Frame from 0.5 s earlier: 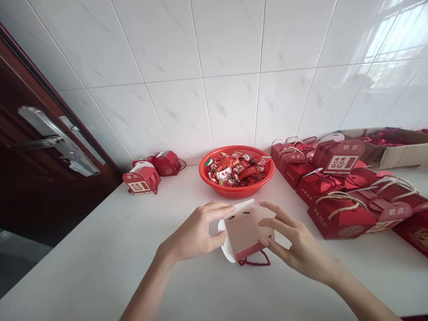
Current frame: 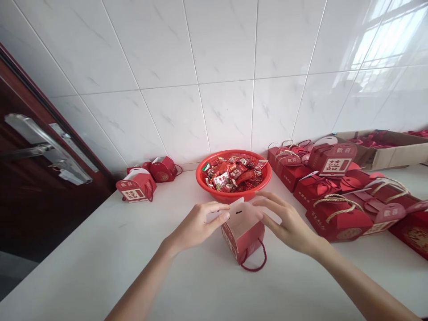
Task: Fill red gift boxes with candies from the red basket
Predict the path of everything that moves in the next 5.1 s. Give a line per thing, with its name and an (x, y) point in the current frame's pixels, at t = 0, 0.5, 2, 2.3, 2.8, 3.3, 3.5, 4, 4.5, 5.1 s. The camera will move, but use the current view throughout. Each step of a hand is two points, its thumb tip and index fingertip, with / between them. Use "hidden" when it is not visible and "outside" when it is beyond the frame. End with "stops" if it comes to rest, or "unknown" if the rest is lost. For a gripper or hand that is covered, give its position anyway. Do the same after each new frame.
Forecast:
left hand: (229, 213)/(233, 208) (225, 178)/(226, 183) (234, 170)/(233, 166) (231, 177)/(234, 170) (230, 172)/(232, 169) (232, 173)/(235, 175) (234, 177)/(239, 165) (235, 174)/(236, 173) (234, 174)/(237, 174) (231, 158)/(230, 158)
right hand: (258, 212)/(252, 207) (240, 163)/(235, 162) (237, 160)/(241, 163) (249, 154)/(251, 160) (249, 147)/(255, 160) (253, 147)/(256, 160) (248, 154)/(253, 158) (248, 157)/(253, 157) stops

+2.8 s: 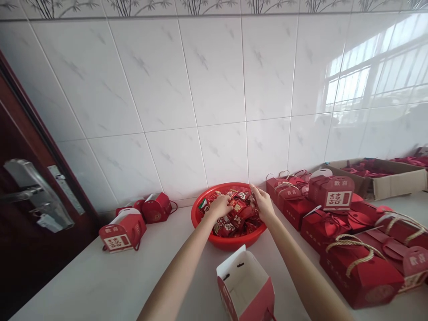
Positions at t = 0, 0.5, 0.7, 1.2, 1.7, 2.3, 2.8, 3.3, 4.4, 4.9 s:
left hand: (230, 208)/(232, 205) (232, 210)/(235, 211) (234, 214)/(240, 200) (236, 211)/(236, 209) (234, 211)/(238, 211) (231, 193)/(230, 193) (231, 203)/(236, 208) (239, 210)/(240, 210) (232, 197)/(237, 195) (224, 195)/(229, 194)
right hand: (248, 183)/(255, 196) (251, 183)/(256, 195) (247, 190)/(253, 194) (248, 193)/(253, 193) (248, 193)/(253, 193) (245, 194)/(251, 193) (248, 191)/(253, 193) stops

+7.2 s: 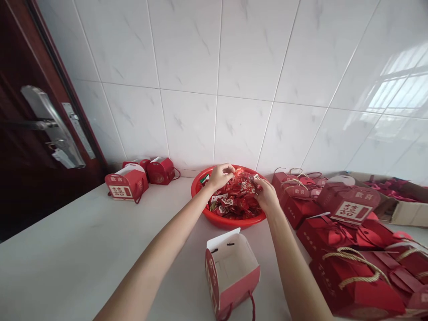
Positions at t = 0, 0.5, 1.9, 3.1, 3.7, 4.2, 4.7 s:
left hand: (233, 175)/(233, 175) (229, 176)/(233, 176) (229, 190)/(225, 184) (233, 175)/(237, 167) (233, 175)/(238, 176) (242, 176)/(244, 172) (245, 177)/(245, 178)

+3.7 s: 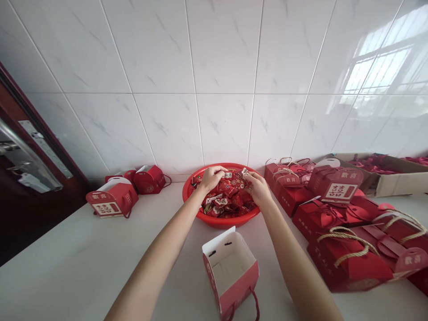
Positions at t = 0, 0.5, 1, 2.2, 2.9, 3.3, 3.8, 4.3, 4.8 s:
small red gift box with cord handle: (231, 270) (231, 270) (231, 270) (231, 270) (231, 270) (227, 267) (224, 259) stops
bunch of red wrapped candies: (244, 178) (240, 178) (239, 180) (249, 180) (250, 180) (225, 193) (214, 218) (216, 227) (218, 255)
left hand: (223, 173)/(228, 174) (232, 173)/(234, 170) (235, 174)/(236, 174) (225, 184)/(231, 185) (218, 235)/(231, 238) (208, 240)/(217, 241) (211, 230)/(214, 237) (204, 230)/(215, 230) (211, 232)/(217, 228)
right hand: (242, 175)/(245, 176) (242, 173)/(242, 175) (240, 174)/(240, 175) (248, 171)/(247, 174) (248, 171)/(250, 173) (236, 182)/(234, 190) (223, 212)/(226, 223) (219, 230)/(208, 233) (228, 219)/(219, 223)

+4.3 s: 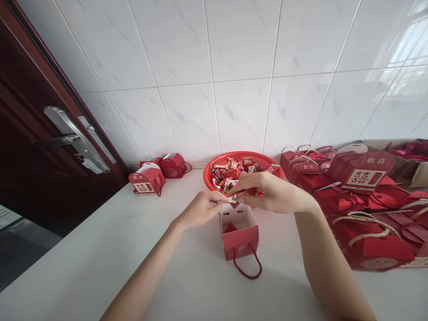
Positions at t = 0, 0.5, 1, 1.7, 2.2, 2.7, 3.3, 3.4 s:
small red gift box with cord handle: (239, 231) (239, 229) (238, 232) (240, 235) (242, 238) (238, 236) (236, 242) (236, 244)
bunch of red wrapped candies: (233, 202) (235, 225) (235, 225) hidden hidden hidden hidden hidden
left hand: (223, 204)/(233, 205) (230, 205)/(235, 204) (225, 231)/(226, 216) (225, 231)/(232, 223) (234, 236)/(240, 211) (232, 235)/(234, 212) (231, 234)/(234, 222) (232, 236)/(237, 232)
right hand: (238, 200)/(229, 203) (246, 192)/(238, 195) (248, 234)/(244, 224) (254, 232)/(255, 210) (253, 239)/(248, 217) (252, 244)/(242, 223) (250, 248)/(239, 234) (250, 250)/(238, 236)

